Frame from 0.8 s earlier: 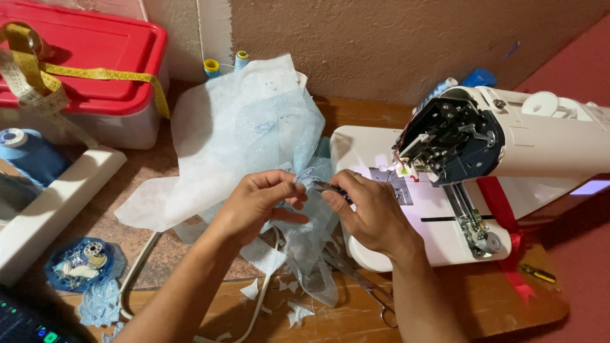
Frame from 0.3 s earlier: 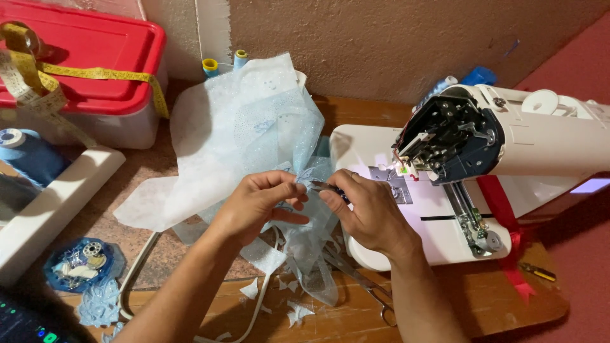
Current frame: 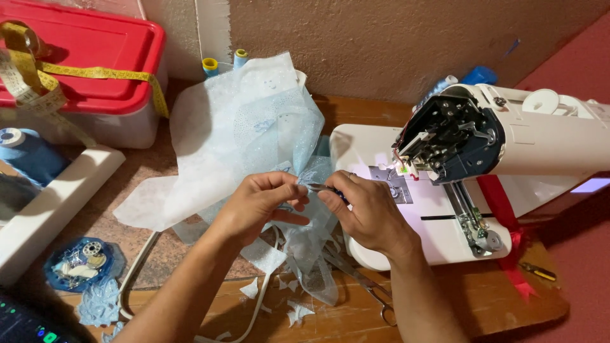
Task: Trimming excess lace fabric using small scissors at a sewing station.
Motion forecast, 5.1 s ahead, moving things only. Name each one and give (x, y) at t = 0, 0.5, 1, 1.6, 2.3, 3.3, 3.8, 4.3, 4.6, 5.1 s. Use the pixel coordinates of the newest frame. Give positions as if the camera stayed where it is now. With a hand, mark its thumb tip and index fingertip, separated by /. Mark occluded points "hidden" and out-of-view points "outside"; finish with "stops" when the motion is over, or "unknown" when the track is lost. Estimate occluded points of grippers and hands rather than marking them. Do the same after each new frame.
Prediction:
small dark blue thread scissors: (328, 190) (329, 190) (327, 192) (332, 189) (330, 190) (335, 187) (331, 190) (326, 188) (350, 168) (372, 170)
light blue lace piece: (307, 178) (307, 179) (308, 183) (309, 179) (310, 181) (312, 190) (311, 183) (311, 185) (315, 181) (319, 179)
left hand: (305, 189)/(307, 191) (304, 188)/(307, 191) (308, 192)/(308, 195) (306, 188)/(306, 193) (308, 186)/(308, 194) (312, 198)/(312, 199) (306, 185)/(313, 186) (307, 186)/(316, 189) (303, 181)/(311, 185) (298, 178)/(300, 192)
right hand: (323, 190)/(328, 197) (325, 189)/(330, 198) (324, 192)/(328, 199) (327, 189)/(333, 198) (325, 191)/(332, 198) (322, 188)/(318, 186) (321, 195)/(327, 195) (319, 190)/(329, 198) (348, 169)/(342, 182) (335, 178)/(345, 164)

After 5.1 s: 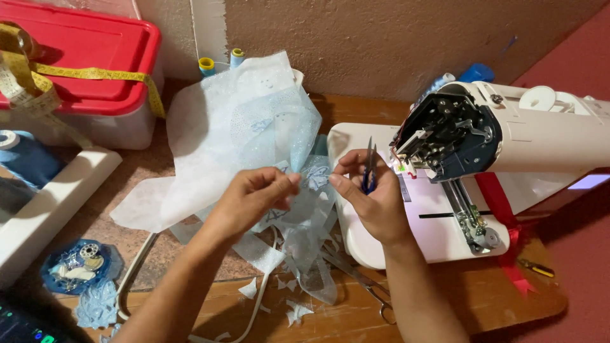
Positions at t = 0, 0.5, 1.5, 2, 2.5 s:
small dark blue thread scissors: (369, 169) (369, 182) (361, 171) (354, 174) (355, 173)
light blue lace piece: (316, 178) (313, 189) (316, 178) (312, 185) (308, 187)
left hand: (295, 178)/(297, 191) (271, 182)/(290, 174) (309, 185)/(314, 186) (303, 183)/(310, 180) (295, 172)/(297, 179)
right hand: (333, 177)/(342, 163) (330, 186)/(341, 175) (325, 184)/(339, 165) (320, 192)/(333, 171) (321, 191)/(333, 170)

